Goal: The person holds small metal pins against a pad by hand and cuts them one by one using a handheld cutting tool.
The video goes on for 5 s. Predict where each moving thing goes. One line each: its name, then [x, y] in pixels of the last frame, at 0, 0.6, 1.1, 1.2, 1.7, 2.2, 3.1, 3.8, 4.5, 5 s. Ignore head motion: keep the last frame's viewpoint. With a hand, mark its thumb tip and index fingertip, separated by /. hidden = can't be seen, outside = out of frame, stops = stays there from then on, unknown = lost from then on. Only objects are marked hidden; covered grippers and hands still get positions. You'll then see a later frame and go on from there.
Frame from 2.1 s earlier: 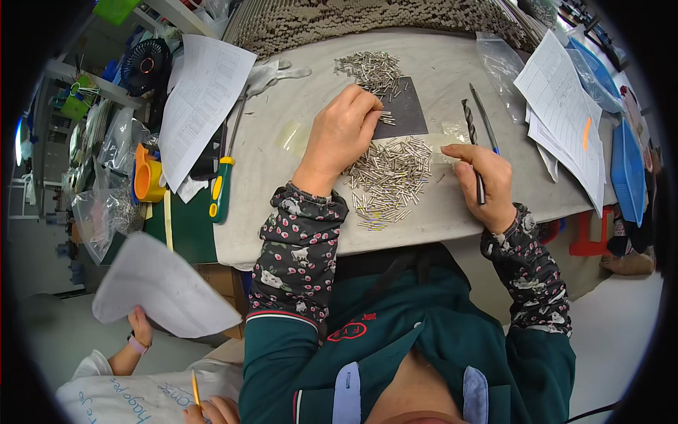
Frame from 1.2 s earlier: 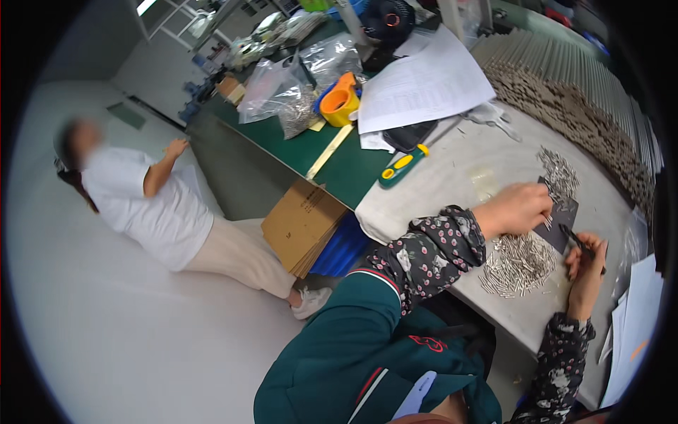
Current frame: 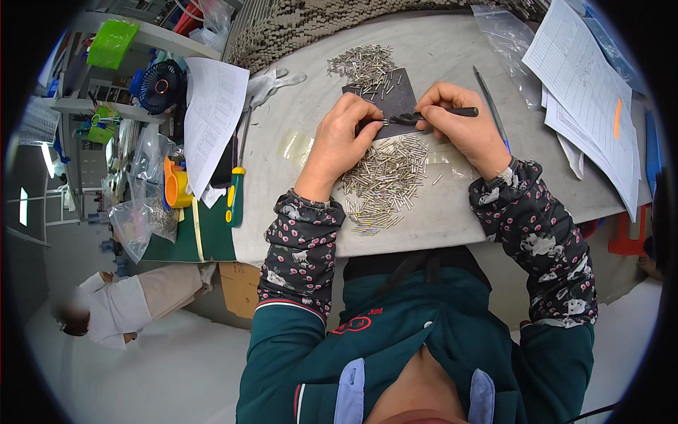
black drill bit cutting tool: [426, 116] [432, 116] [432, 116] [431, 117] [434, 111] [443, 114] [435, 115] stops

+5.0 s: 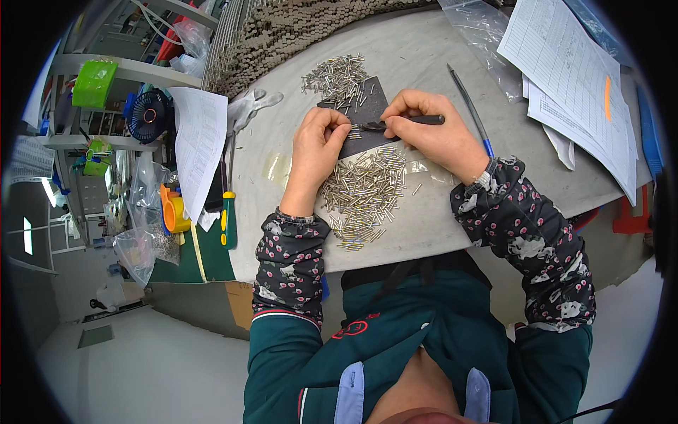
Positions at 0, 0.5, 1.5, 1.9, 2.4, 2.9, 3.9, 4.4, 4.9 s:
left hand: [346, 127]/[343, 124] [346, 127]/[343, 126] [347, 137]/[345, 123] [344, 140]/[350, 128] [344, 135]/[337, 131] [355, 138]/[335, 138] [348, 132]/[347, 121] stops

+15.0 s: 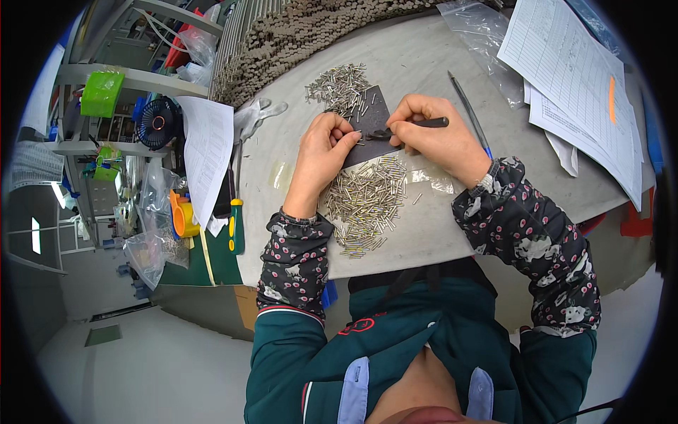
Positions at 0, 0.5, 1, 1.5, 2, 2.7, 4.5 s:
black drill bit cutting tool: [406, 128] [406, 128] [403, 126] [399, 125] [398, 125] [390, 130] [390, 131]
left hand: [356, 136]/[346, 134] [355, 150]/[348, 139] [361, 194]/[363, 187] [339, 138]/[336, 119] [344, 145]/[340, 138] stops
right hand: [396, 127]/[392, 129] [397, 126]/[394, 129] [392, 119]/[391, 125] [390, 119]/[389, 125] [389, 121]/[388, 127] [383, 130]/[382, 131] [382, 132]/[383, 134]

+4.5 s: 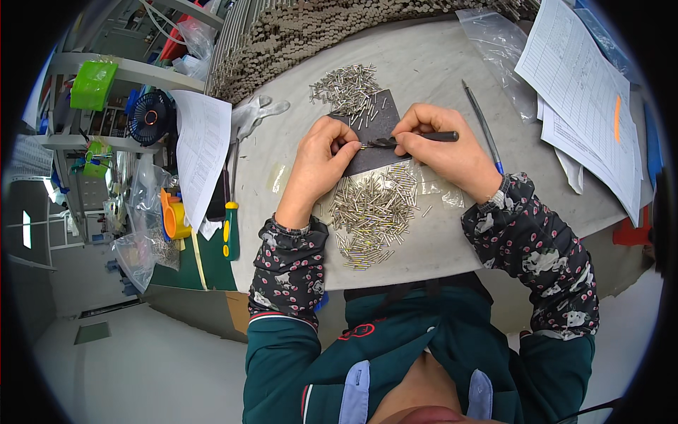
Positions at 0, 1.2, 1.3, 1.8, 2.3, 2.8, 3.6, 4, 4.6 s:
left hand: [355, 145]/[351, 143] [357, 151]/[356, 144] [356, 151]/[356, 144] [354, 151]/[355, 143] [355, 149]/[354, 144] [356, 147]/[352, 144] [359, 150]/[358, 144] [354, 152]/[361, 145] [358, 153]/[343, 154]

